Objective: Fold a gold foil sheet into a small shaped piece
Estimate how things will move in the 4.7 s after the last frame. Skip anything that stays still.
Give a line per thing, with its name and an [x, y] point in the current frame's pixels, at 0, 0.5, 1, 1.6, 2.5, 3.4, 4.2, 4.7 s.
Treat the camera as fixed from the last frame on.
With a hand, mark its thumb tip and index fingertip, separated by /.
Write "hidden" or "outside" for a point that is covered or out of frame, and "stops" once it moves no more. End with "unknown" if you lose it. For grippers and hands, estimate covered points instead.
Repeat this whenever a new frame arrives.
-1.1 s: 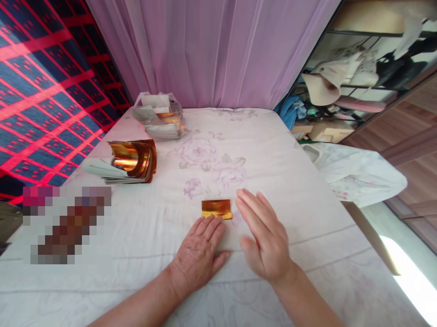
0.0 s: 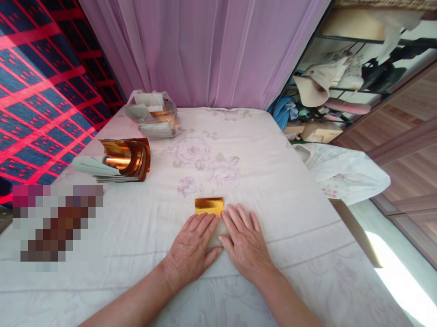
left hand: [221, 247]/[221, 219] [220, 244]/[216, 219] [205, 245]/[200, 222] [209, 244]/[201, 220] [210, 247]/[203, 216] [209, 244]/[207, 218] [202, 235]/[204, 216] [204, 237]/[205, 216]
right hand: [221, 233]/[220, 213] [221, 231]/[221, 212] [222, 229]/[221, 212] [213, 232]/[209, 212] [230, 236]/[227, 211] [223, 236]/[219, 214] [222, 234]/[217, 213] [227, 227]/[222, 212]

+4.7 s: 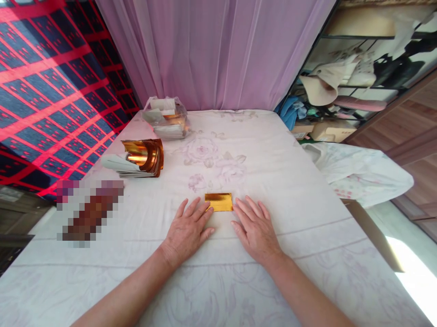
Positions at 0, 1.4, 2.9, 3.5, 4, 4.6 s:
gold foil sheet with white backing: [218, 202] [219, 202] [219, 204] [222, 199] [223, 209] [222, 208]
right hand: [235, 219]/[231, 206] [240, 211]/[237, 202] [233, 207]/[232, 209] [237, 198]/[235, 195] [234, 201]/[229, 195] [233, 200]/[228, 191]

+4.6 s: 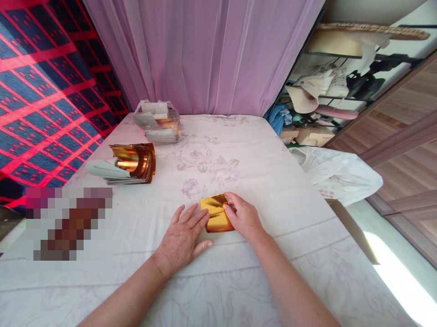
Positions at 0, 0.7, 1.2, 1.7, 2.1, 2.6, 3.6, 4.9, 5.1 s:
gold foil sheet with white backing: [217, 213] [216, 214] [213, 212] [216, 212] [216, 212] [215, 207] stops
right hand: [227, 205]/[222, 196] [226, 206]/[223, 207] [216, 211]/[219, 213] [232, 208]/[224, 209] [225, 230]/[219, 222] [226, 214]/[228, 216] [226, 209]/[229, 215] stops

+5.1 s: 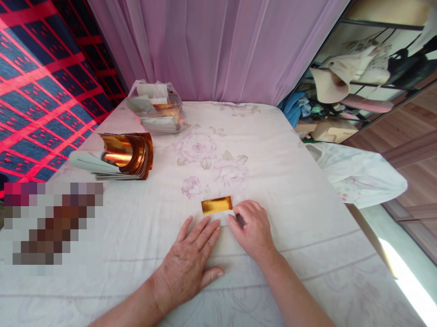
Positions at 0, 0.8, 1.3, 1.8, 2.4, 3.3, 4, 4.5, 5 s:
left hand: [222, 273]/[222, 232] [224, 272]/[221, 229] [225, 272]/[222, 227] [224, 270]/[222, 228] [225, 268]/[221, 226] [223, 266]/[221, 226] [230, 257]/[226, 225] [219, 263]/[218, 230] [205, 262]/[207, 231]

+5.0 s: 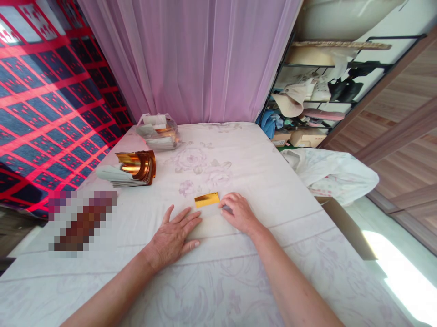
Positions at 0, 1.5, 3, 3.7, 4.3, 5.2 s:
gold foil sheet with white backing: [208, 203] [208, 205] [209, 213] [210, 213] [209, 215] [203, 205]
left hand: [200, 243]/[201, 221] [196, 223]/[197, 207] [198, 220]/[199, 210] [199, 225]/[199, 210] [199, 225]/[199, 210] [200, 224]/[206, 214]
right hand: [224, 210]/[220, 209] [227, 211]/[221, 205] [219, 220]/[224, 221] [222, 208]/[220, 201] [221, 208]/[219, 205] [216, 204]/[215, 192]

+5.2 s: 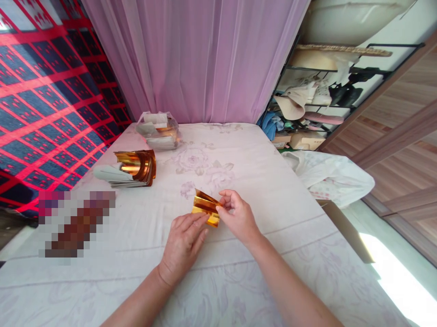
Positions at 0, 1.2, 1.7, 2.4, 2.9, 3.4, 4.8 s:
gold foil sheet with white backing: [206, 208] [210, 219] [211, 214] [214, 214] [213, 216] [213, 217] [211, 211]
left hand: [203, 229]/[209, 218] [198, 222]/[197, 209] [201, 232]/[209, 221] [206, 236]/[209, 222] [208, 242]/[209, 223] [206, 237]/[208, 228] [218, 249]/[216, 225]
right hand: [220, 208]/[219, 195] [217, 214]/[227, 220] [221, 208]/[226, 214] [235, 214]/[224, 210] [233, 225]/[218, 222] [227, 227]/[220, 224] [223, 211]/[224, 213]

